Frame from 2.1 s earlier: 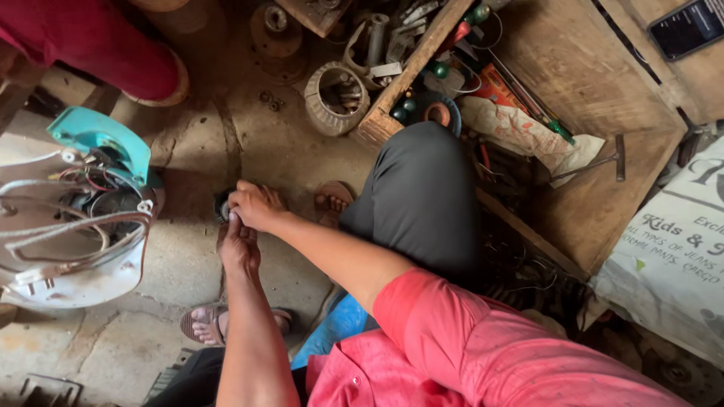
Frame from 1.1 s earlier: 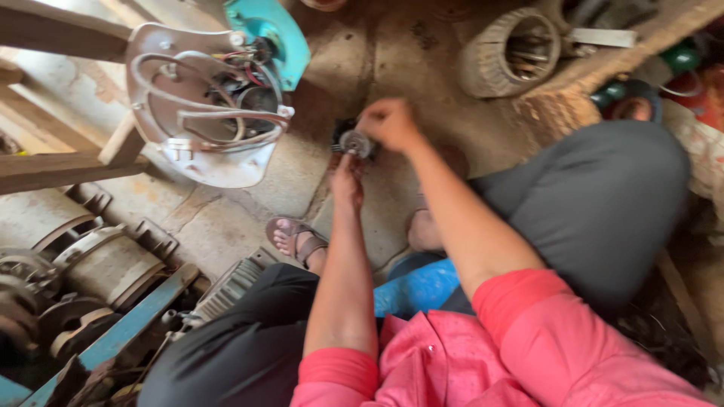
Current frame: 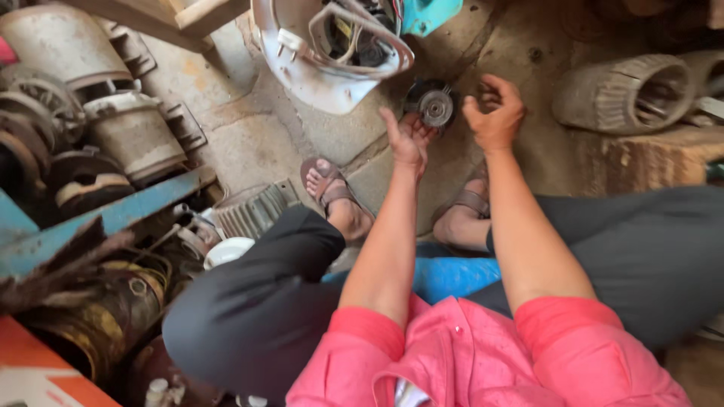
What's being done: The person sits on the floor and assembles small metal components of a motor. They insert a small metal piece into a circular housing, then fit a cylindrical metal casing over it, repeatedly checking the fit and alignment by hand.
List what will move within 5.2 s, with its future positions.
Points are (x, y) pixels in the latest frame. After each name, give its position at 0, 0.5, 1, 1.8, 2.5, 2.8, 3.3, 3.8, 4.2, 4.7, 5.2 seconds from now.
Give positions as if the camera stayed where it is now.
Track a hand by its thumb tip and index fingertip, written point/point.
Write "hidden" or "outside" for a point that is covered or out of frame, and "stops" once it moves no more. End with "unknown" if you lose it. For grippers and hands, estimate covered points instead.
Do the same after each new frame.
cylindrical metal motor housing: (431, 104) (475, 135) (482, 195) (493, 192) (507, 193) (509, 191) (515, 187) (503, 194) (507, 177) (510, 182) (502, 190)
thin metal retaining ring: hidden hidden hidden (579, 234) (582, 241) (578, 250) (592, 234) (607, 219) (618, 207) (586, 219) hidden
left hand: (376, 102)/(430, 98) (403, 120)/(480, 117) (418, 175)/(492, 181) (454, 192)/(497, 191) (470, 199)/(517, 190) (468, 195)/(516, 188) (519, 215)/(525, 196) (508, 217)/(514, 193) (498, 200)/(502, 196) (513, 207)/(516, 191) (508, 220)/(508, 200)
right hand: (467, 96)/(481, 77) (494, 167)/(506, 139) (496, 223)/(508, 206) (525, 222)/(546, 212) (535, 221)/(553, 206) (533, 235)/(545, 221) (534, 238)/(542, 222) (515, 238)/(523, 226) (632, 196)/(595, 177) (554, 210)/(566, 189) (524, 217)/(540, 220)

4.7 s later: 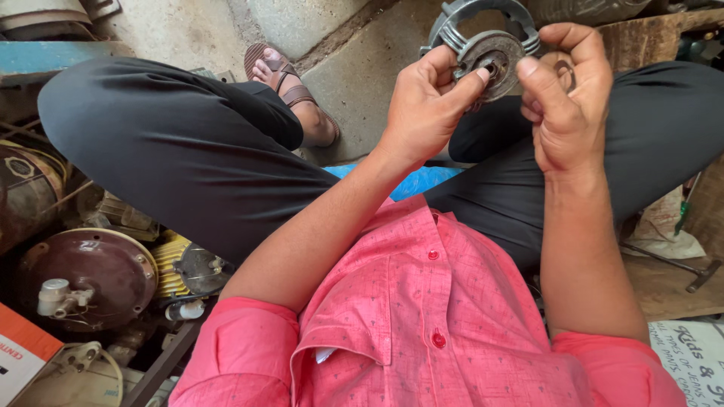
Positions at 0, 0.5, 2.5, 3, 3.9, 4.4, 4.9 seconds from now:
cylindrical metal motor housing: (486, 45) (478, 49) (455, 86) (446, 59) (503, 54) (497, 55) (497, 60)
thin metal retaining ring: (562, 75) hidden (436, 103) (459, 101) (513, 97) (512, 99) (518, 116)
left hand: (486, 74)/(490, 60) (480, 82)/(483, 60) (406, 68)/(425, 82) (384, 43)/(406, 75) (435, 87)/(496, 75) (441, 84)/(490, 69) (443, 85)/(488, 70)
right hand: (531, 63)/(545, 44) (496, 84)/(512, 90) outside unknown

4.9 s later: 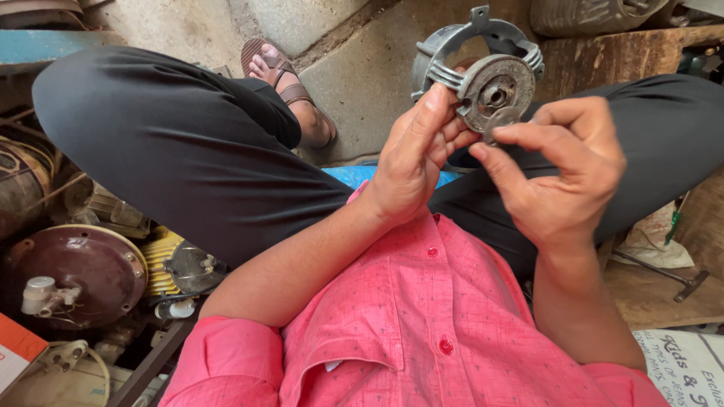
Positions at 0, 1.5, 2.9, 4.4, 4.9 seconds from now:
cylindrical metal motor housing: (481, 70) (493, 90) (443, 93) (376, 66) (411, 65)
left hand: (428, 94)/(473, 79) (483, 133)/(497, 106) (417, 161)/(414, 131) (388, 114)/(371, 75) (420, 85)/(400, 61)
right hand: (477, 144)/(507, 127) (507, 139)/(535, 106) (457, 164)/(466, 127) outside (467, 59)/(474, 35)

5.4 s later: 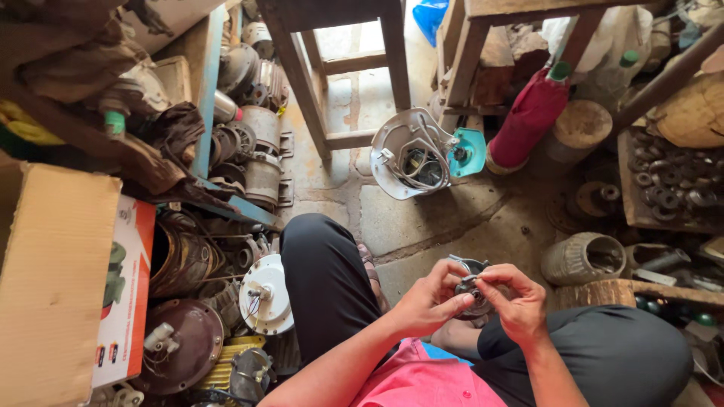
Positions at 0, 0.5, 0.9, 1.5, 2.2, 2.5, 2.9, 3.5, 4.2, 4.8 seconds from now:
small brass screw: (475, 279) hidden hidden hidden hidden (481, 308) (484, 313) (484, 313) (487, 295) (482, 294)
left hand: (468, 298)/(464, 282) (467, 294)/(474, 295) (465, 299)/(472, 303) (465, 304)/(471, 307) (473, 310)/(480, 310) (473, 315)/(481, 314) (472, 317)/(480, 317) (475, 316)/(483, 316) (478, 318)/(483, 317) (477, 322)/(482, 317)
right hand: (482, 286)/(485, 278) (476, 299)/(478, 291) (474, 303)/(479, 290) (473, 306)/(480, 286) (489, 317)/(500, 291) (494, 321)/(513, 286) (487, 321)/(516, 281) (496, 322)/(523, 289) (495, 303)/(525, 280) (492, 302)/(510, 284)

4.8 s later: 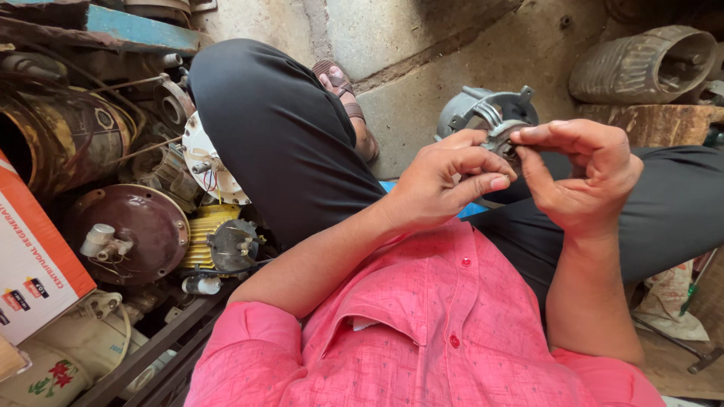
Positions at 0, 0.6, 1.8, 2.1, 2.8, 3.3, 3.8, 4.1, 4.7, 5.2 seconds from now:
cylindrical metal motor housing: (489, 122) (484, 120) (486, 125) (503, 125) (512, 121) (574, 141) (519, 121) (488, 115) (482, 114) (490, 105)
left hand: (503, 185)/(507, 176) (501, 186)/(504, 173) (500, 194)/(496, 189) (501, 194)/(499, 191) (501, 228)/(503, 215) (487, 237)/(499, 226) (462, 211)/(477, 199) (467, 166)/(475, 153) (482, 166)/(484, 155) (484, 165)/(469, 153)
right hand: (522, 152)/(559, 130) (518, 142)/(527, 138) (506, 142)/(523, 145) (527, 147)/(550, 126) (527, 173)/(549, 154) (547, 217)/(536, 215) (503, 186)/(548, 209) (488, 150)/(511, 126) (490, 158)/(493, 147) (522, 173)/(517, 176)

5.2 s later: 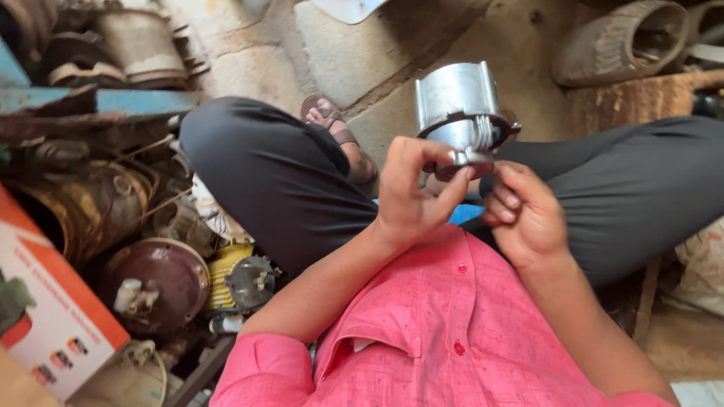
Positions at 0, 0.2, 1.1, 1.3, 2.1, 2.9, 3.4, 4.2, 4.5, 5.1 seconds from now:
cylindrical metal motor housing: (462, 115) (488, 140) (486, 134) (482, 133) (474, 129) (496, 162) (492, 169) (487, 152) (466, 129) (458, 114)
left hand: (468, 172)/(450, 163) (477, 205)/(476, 206) (466, 199)/(474, 190) (464, 197)/(473, 191) (458, 193)/(465, 186) (461, 233)/(453, 231) (456, 239)/(449, 234) (463, 220)/(456, 216) (446, 174)/(409, 178) (433, 180)/(397, 189)
right hand: (514, 170)/(509, 175) (521, 175)/(511, 187) (503, 164)/(481, 166) (492, 164)/(473, 163) (483, 155)/(480, 169) (522, 210)/(494, 192) (513, 214)/(488, 190) (505, 193)/(501, 195) (544, 183)/(533, 184) (532, 212)/(524, 201)

